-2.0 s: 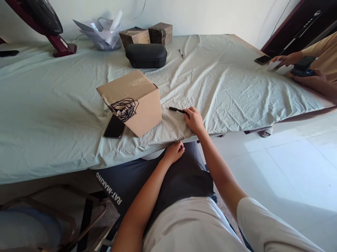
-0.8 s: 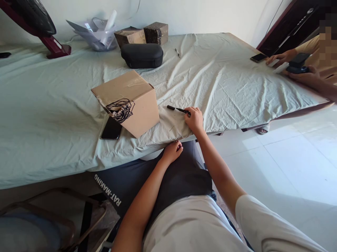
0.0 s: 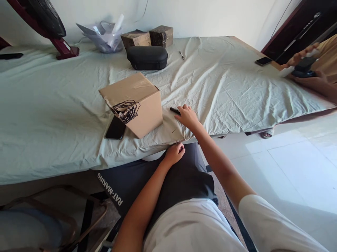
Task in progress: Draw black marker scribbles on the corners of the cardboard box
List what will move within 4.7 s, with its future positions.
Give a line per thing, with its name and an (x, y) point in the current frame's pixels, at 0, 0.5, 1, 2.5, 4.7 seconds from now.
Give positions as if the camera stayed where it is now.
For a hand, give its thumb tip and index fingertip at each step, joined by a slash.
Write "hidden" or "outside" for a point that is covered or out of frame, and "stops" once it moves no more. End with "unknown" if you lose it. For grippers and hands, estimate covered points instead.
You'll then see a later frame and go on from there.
cardboard box with a scribbled corner: (133, 104) (133, 104) (133, 104) (133, 102) (158, 113)
black marker: (178, 113) (178, 103) (191, 116) (189, 112) (189, 112)
black marker cap: (173, 110) (175, 101) hidden (175, 113) hidden
black smartphone: (115, 129) (115, 129) (115, 129) (119, 126) (117, 121)
left hand: (183, 150)/(184, 150) (183, 150)/(184, 150) (183, 150)/(184, 151) (126, 124)/(116, 119) (128, 117)/(116, 119)
right hand: (176, 116)/(177, 110) (178, 103)/(174, 103) (171, 104)/(178, 111) (148, 107)/(144, 88) (174, 112)/(170, 96)

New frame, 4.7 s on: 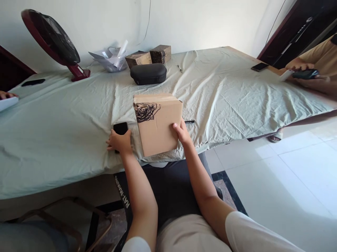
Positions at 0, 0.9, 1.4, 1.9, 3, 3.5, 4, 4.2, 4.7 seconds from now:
cardboard box with a scribbled corner: (158, 125) (162, 120) (161, 115) (152, 114) (151, 118) (164, 116) (146, 119) stops
black marker: (188, 122) (188, 122) (188, 122) (188, 122) (188, 122) (188, 122) (188, 122) (181, 124) (182, 125)
left hand: (131, 128)/(120, 131) (133, 139)/(133, 119) (134, 133)/(144, 132) (139, 126)/(144, 121) (136, 136)/(136, 130) (149, 133)/(148, 121) (155, 141)/(123, 117) stops

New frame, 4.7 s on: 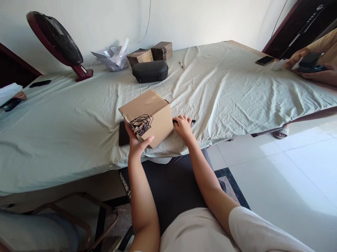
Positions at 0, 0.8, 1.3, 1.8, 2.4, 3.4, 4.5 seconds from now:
cardboard box with a scribbled corner: (147, 117) (146, 118) (146, 119) (147, 120) (131, 122) stops
black marker: (184, 121) (187, 126) (176, 117) (151, 95) (117, 154) (130, 156) hidden
left hand: (156, 136)/(127, 116) (153, 137)/(127, 117) (152, 138)/(128, 116) (152, 139)/(123, 118) (144, 140)/(114, 117) (145, 141)/(113, 117) (147, 143)/(112, 118)
right hand: (176, 122)/(172, 121) (171, 122)/(170, 121) (185, 121)/(175, 115) (168, 79)/(163, 85) (153, 133)/(152, 136) (152, 135)/(153, 137) (149, 121)/(161, 123)

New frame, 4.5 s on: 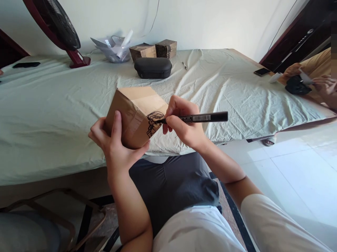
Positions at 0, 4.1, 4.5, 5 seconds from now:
cardboard box with a scribbled corner: (135, 115) hidden (140, 105) (140, 106)
black marker: (193, 118) (198, 122) (197, 122) (197, 110)
right hand: (158, 116)/(170, 120) (201, 117)/(199, 122) (199, 115)/(196, 122) (188, 108)/(192, 109)

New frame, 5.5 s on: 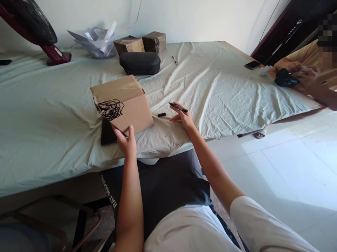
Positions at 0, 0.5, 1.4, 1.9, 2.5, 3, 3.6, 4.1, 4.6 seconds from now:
cardboard box with a scribbled corner: (123, 105) (121, 104) (123, 103) (122, 103) (123, 102) (119, 102) (135, 102) stops
black marker: (179, 107) (177, 109) (168, 116) (162, 115) (172, 108) (177, 111) stops
black marker cap: (162, 115) (162, 115) (162, 115) (157, 115) (168, 105) stops
black smartphone: (108, 132) (108, 132) (108, 132) (108, 132) (108, 132) (110, 127) (88, 130) (78, 126) (97, 125)
left hand: (131, 127)/(113, 121) (131, 128)/(114, 121) (132, 127)/(119, 120) (132, 126)/(119, 120) (131, 130)/(121, 122) (121, 128)/(106, 123) (93, 123)/(78, 123) (107, 123)/(68, 118) (117, 121)/(88, 116)
right hand: (175, 109)/(172, 103) (178, 112)/(174, 107) (168, 119)/(164, 114) (159, 116)/(157, 115) (166, 109)/(166, 103) (138, 120)/(144, 91) (148, 116)/(156, 96) (147, 118)/(153, 97) (147, 117)/(150, 98)

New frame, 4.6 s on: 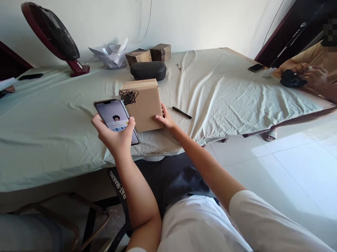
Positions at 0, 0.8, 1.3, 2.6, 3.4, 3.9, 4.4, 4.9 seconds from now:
cardboard box with a scribbled corner: (142, 105) (144, 103) (144, 103) (151, 120) (150, 90) (157, 102) (168, 99) (154, 115)
black smartphone: (116, 120) (121, 130) (125, 130) hidden (119, 130) stops
left hand: (131, 119)/(108, 114) (130, 129)/(118, 127) (124, 127)/(114, 121) (128, 129)/(125, 114) (149, 129)/(129, 112) (147, 132)/(134, 115) (145, 130)/(138, 118) (147, 134)/(129, 112)
right hand: (155, 117)/(158, 101) (157, 114)/(157, 101) (157, 114)/(157, 101) (174, 109)/(168, 118) (163, 120)/(171, 94) (165, 124)/(165, 101) (172, 131)/(168, 123) (168, 135)/(161, 119)

